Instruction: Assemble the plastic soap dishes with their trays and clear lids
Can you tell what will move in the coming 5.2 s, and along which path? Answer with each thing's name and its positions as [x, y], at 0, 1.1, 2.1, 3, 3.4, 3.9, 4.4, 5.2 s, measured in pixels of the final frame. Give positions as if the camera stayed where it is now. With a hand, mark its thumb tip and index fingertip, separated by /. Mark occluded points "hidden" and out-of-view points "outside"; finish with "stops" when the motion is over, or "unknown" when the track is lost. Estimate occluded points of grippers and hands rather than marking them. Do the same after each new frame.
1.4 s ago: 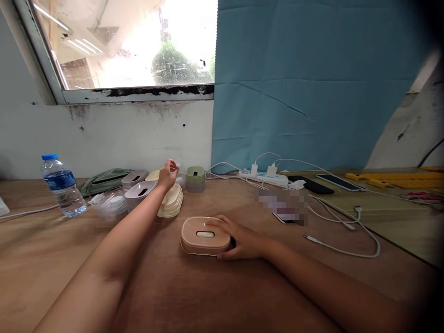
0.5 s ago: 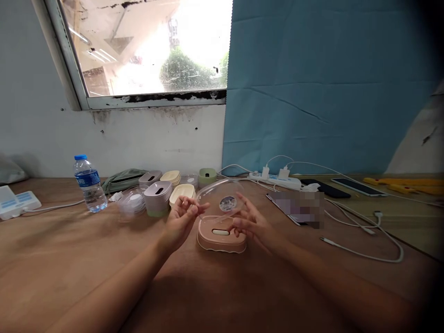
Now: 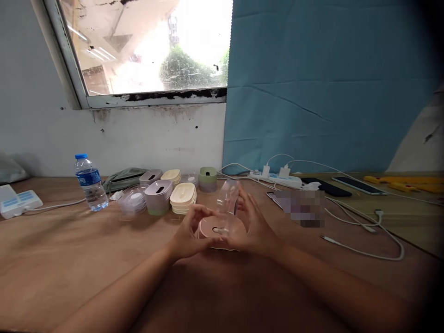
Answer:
pink soap dish with cream base: [221, 231] [222, 234] [223, 234] [223, 234] [228, 231] [242, 198] [246, 186] [251, 186]
clear lid with sticker: [226, 207] [222, 223] [222, 225] [222, 226] [228, 223] [243, 193] [246, 181] [251, 181]
left hand: [217, 240]/[207, 216] [208, 236]/[203, 209] [210, 240]/[205, 215] [211, 242]/[205, 215] [210, 236]/[204, 211] [206, 229]/[202, 214] [205, 227]/[204, 217] [195, 224]/[196, 224]
right hand: [224, 236]/[237, 185] [235, 240]/[226, 213] [238, 249]/[220, 218] [241, 255]/[219, 218] [243, 247]/[226, 215] [244, 208]/[248, 194] [247, 190]/[249, 182] [233, 195]/[231, 180]

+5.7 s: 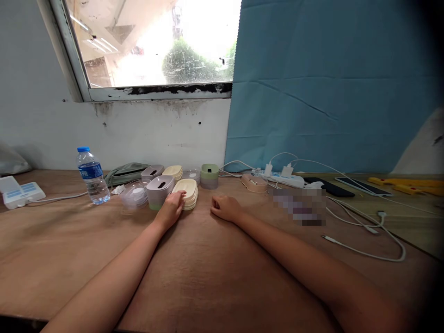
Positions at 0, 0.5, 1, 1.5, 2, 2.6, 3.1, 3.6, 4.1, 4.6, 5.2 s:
cream oval tray: [185, 189] [213, 203] [215, 222] [215, 225] [218, 231] [219, 232] [218, 231] [218, 242] [218, 242] [222, 244] [222, 245]
green slotted soap dish: [210, 171] [210, 171] [210, 171] [210, 171] [207, 170] [208, 171] [206, 159] [218, 224] stops
left hand: [183, 201]/[187, 194] [199, 217]/[205, 216] [203, 240]/[206, 232] [207, 243]/[201, 234] [208, 248]/[202, 237] [208, 249]/[203, 237] [209, 249]/[205, 235] [197, 214]/[194, 198] [209, 237]/[205, 204] [214, 247]/[209, 214] [214, 244]/[209, 214]
right hand: [213, 207]/[215, 208] [249, 199]/[251, 205] [238, 211]/[241, 214] [223, 197]/[222, 192] [209, 178]/[208, 173] [206, 181]/[208, 173] [212, 173]/[210, 165] [244, 239]/[230, 225] [245, 249]/[233, 228] [239, 250]/[228, 224] [239, 249]/[227, 220]

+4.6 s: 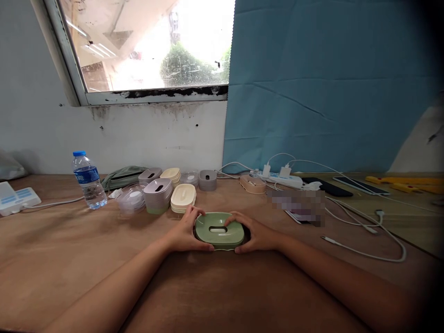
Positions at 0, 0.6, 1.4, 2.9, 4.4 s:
clear lid with sticker: hidden hidden hidden [192, 174] [228, 210]
left hand: [212, 251]/[207, 217] [212, 248]/[207, 217] [213, 248]/[207, 219] [193, 172]/[192, 169] [219, 246]/[219, 256]
right hand: [238, 253]/[227, 227] [238, 252]/[226, 223] [238, 254]/[225, 223] [238, 256]/[223, 228] [235, 231]/[228, 203]

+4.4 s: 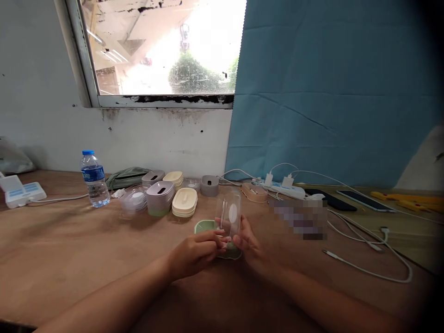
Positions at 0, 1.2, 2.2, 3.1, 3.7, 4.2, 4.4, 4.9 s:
cream oval tray: [226, 257] [218, 258] [215, 256] stops
clear lid with sticker: [230, 216] [218, 232] stops
left hand: [218, 252]/[218, 262] [206, 252]/[207, 215] [203, 244]/[203, 219] [201, 241]/[202, 219] [202, 240]/[203, 219] [202, 241]/[202, 219] stops
right hand: [235, 238]/[229, 209] [234, 257]/[227, 220] [230, 258]/[222, 222] [228, 255]/[222, 222] [229, 260]/[222, 222] stops

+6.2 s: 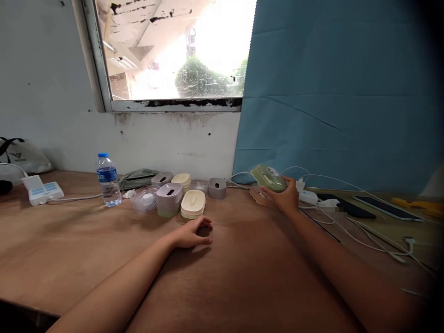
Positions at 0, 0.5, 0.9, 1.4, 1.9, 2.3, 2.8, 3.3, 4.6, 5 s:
green slotted soap dish: [268, 179] [263, 186] [266, 188] stops
clear lid with sticker: [271, 175] [264, 182] stops
cream oval tray: [193, 200] [193, 200] [193, 200] [193, 200] [193, 200] [226, 219] [234, 247] [229, 258] [234, 262] [234, 261]
gray slotted soap dish: [217, 185] [217, 185] [217, 185] [216, 184] [228, 193] [257, 223] [258, 229] [235, 240] [235, 244] [235, 244]
left hand: [211, 244]/[213, 225] [211, 243]/[213, 226] [210, 241]/[216, 230] [196, 215]/[200, 206] [193, 214]/[199, 207] [207, 232]/[214, 229] [203, 236]/[216, 238] [195, 219]/[201, 219] [198, 192]/[206, 185] [206, 182]/[205, 177]
right hand: [262, 188]/[281, 178] [258, 190]/[272, 181] [237, 197]/[238, 182] [217, 192]/[216, 189] [237, 208]/[234, 203] [261, 240]/[263, 231] [266, 249]/[265, 229] [249, 261]/[239, 235] [253, 273]/[236, 236] [252, 272]/[237, 235]

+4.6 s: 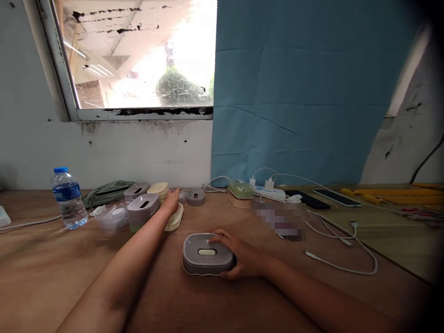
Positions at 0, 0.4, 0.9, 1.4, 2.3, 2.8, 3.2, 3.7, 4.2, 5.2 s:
cream oval tray: [206, 273] [206, 273] [205, 268] [212, 266] [205, 263] [204, 263] [206, 265] [208, 270] [214, 235] hidden
gray slotted soap dish: [207, 253] [208, 253] [208, 250] [207, 247] [209, 247] [208, 246] [210, 247] [214, 251] [219, 223] [214, 197]
clear lid with sticker: [181, 194] [180, 191] [198, 220] [210, 233] [211, 239] [208, 239] [209, 238] [214, 242] [220, 216] [214, 193]
left hand: [175, 201]/[182, 193] [181, 190]/[180, 185] [173, 218]/[169, 212] [205, 264]/[190, 266] [186, 233]/[186, 223] [193, 242]/[188, 227] [193, 241]/[185, 225] [192, 239]/[185, 226] [173, 227]/[176, 220] [168, 224]/[174, 220]
right hand: [225, 281]/[210, 244] [225, 280]/[211, 242] [223, 274]/[213, 237] [223, 268]/[218, 225] [221, 257]/[220, 223] [217, 258]/[214, 230] [216, 256]/[213, 230] [228, 275]/[219, 242] [221, 238]/[218, 217] [212, 206]/[209, 195]

